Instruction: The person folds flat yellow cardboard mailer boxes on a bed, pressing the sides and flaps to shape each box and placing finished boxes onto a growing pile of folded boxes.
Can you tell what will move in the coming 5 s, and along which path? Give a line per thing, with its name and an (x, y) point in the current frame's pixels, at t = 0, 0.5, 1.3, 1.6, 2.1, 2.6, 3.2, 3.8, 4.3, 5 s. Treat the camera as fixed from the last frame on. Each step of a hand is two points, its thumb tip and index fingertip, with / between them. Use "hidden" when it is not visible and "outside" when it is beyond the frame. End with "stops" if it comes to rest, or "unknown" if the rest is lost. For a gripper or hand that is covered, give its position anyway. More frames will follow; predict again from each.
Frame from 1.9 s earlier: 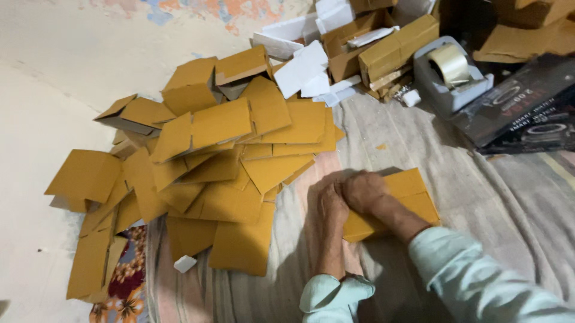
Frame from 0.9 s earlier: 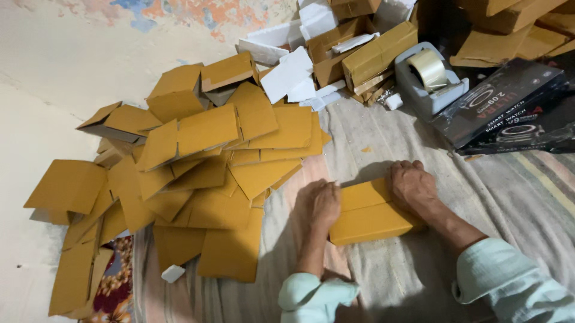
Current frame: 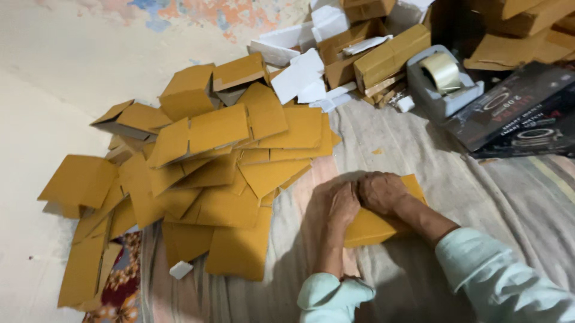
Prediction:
left hand: (358, 179)/(359, 180) (364, 181)/(361, 182) (365, 253)/(342, 204) (378, 250)/(360, 200) (375, 250)/(360, 200) (372, 243)/(360, 202) (364, 199)/(351, 183) (340, 198)/(319, 184) (346, 197)/(324, 183) (355, 201)/(340, 191)
right hand: (360, 190)/(365, 188) (370, 191)/(377, 190) (402, 247)/(387, 189) (383, 252)/(374, 197) (381, 252)/(375, 198) (381, 250)/(372, 199) (384, 203)/(389, 175) (398, 182)/(408, 153) (397, 186)/(406, 159) (409, 190)/(412, 157)

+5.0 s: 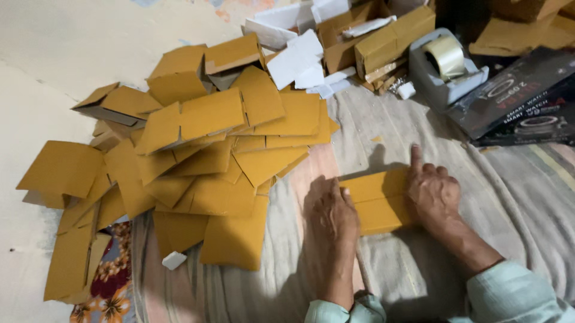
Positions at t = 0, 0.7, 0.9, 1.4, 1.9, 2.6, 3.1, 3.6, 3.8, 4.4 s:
left hand: (352, 189)/(336, 179) (354, 185)/(336, 186) (356, 182)/(337, 182) (355, 182)/(343, 180) (355, 180)/(349, 176) (365, 227)/(358, 183) (358, 189)/(328, 171) (339, 172)/(331, 179) (339, 173)/(333, 177) (344, 176)/(337, 174)
right hand: (407, 178)/(410, 144) (401, 179)/(408, 159) (394, 180)/(409, 158) (393, 180)/(405, 159) (385, 180)/(394, 169) (386, 220)/(376, 180) (392, 191)/(390, 169) (395, 156)/(398, 147) (375, 183)/(383, 152) (397, 174)/(408, 147)

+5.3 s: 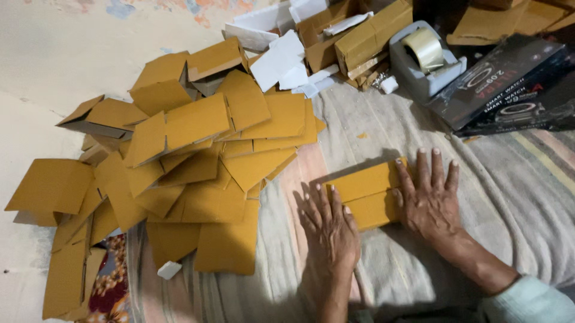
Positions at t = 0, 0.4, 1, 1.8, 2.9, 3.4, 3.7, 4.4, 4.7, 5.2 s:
yellow cardboard mailer box: (370, 194) (372, 195) (373, 194) (374, 193) (370, 191) (369, 190) (340, 182) hidden hidden hidden
left hand: (350, 207)/(333, 185) (353, 195)/(336, 175) (353, 171)/(350, 172) (349, 171)/(346, 170) (367, 223)/(348, 190) (347, 216)/(333, 194) (315, 212)/(304, 200) (279, 175)/(287, 173) (250, 156)/(275, 154) (255, 162)/(264, 167)
right hand: (390, 193)/(396, 160) (372, 193)/(375, 164) (369, 174)/(376, 170) (351, 183)/(357, 173) (386, 218)/(378, 169) (392, 177)/(404, 150) (369, 170)/(374, 147) (375, 215)/(370, 195) (370, 218)/(365, 196) (371, 215)/(367, 193)

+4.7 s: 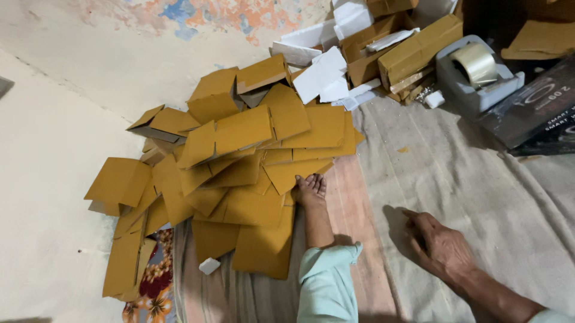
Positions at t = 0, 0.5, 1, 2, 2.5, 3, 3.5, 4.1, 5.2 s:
yellow cardboard mailer box: (295, 172) (301, 172) (374, 215) (410, 207) (413, 213) (415, 214) (427, 220) (427, 216) (415, 191)
left hand: (288, 165)/(312, 165) (293, 172)/(301, 177) (336, 266)/(332, 266) (322, 210)/(342, 185) (362, 215)/(352, 184) (357, 196)/(359, 183) (354, 235)/(367, 200) (369, 213)/(364, 192) (366, 180)/(358, 161)
right hand: (409, 236)/(404, 213) (409, 233)/(406, 210) (443, 198)/(452, 176) (479, 179)/(467, 155) (438, 190)/(437, 174) (456, 171)/(436, 182) (490, 173)/(437, 172) (388, 222)/(390, 186) (373, 188)/(375, 162)

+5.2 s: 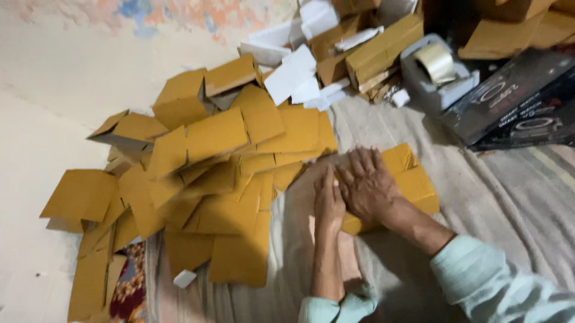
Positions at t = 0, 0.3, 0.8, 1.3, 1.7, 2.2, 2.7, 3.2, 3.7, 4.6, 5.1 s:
yellow cardboard mailer box: (385, 189) (377, 191) (377, 194) (376, 193) (375, 195) (378, 198) (388, 200) (384, 200) (379, 201) (378, 193) (380, 192)
left hand: (338, 180)/(329, 162) (343, 182)/(330, 165) (348, 172)/(332, 161) (355, 178)/(331, 168) (353, 177)/(333, 170) (357, 179)/(349, 177) (363, 180)/(355, 180) (357, 183)/(346, 174) (352, 187)/(337, 169) (363, 194)/(348, 172) (358, 169)/(343, 170)
right hand: (345, 188)/(346, 161) (375, 165)/(382, 137) (375, 169)/(383, 144) (375, 174)/(391, 157) (368, 175)/(386, 148) (367, 181)/(373, 157) (382, 175)/(383, 146) (378, 179)/(382, 146) (385, 181)/(390, 151) (384, 193)/(385, 161) (384, 165)/(395, 154)

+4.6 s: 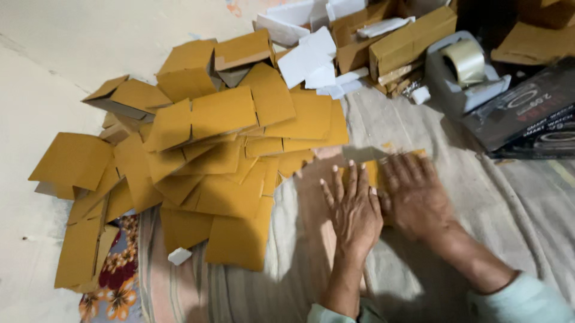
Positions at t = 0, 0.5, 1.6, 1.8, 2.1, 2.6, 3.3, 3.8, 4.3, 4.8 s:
left hand: (370, 190)/(356, 166) (367, 164)/(350, 164) (366, 170)/(348, 166) (363, 170)/(351, 157) (363, 173)/(349, 158) (369, 175)/(348, 162) (368, 176)/(349, 162) (362, 175)/(352, 161) (368, 174)/(350, 162) (366, 173)/(345, 161)
right hand: (390, 192)/(395, 159) (394, 163)/(407, 153) (386, 169)/(405, 159) (392, 170)/(404, 152) (390, 173)/(395, 146) (391, 175)/(403, 151) (392, 172)/(402, 158) (397, 173)/(408, 157) (395, 173)/(410, 159) (390, 172)/(412, 160)

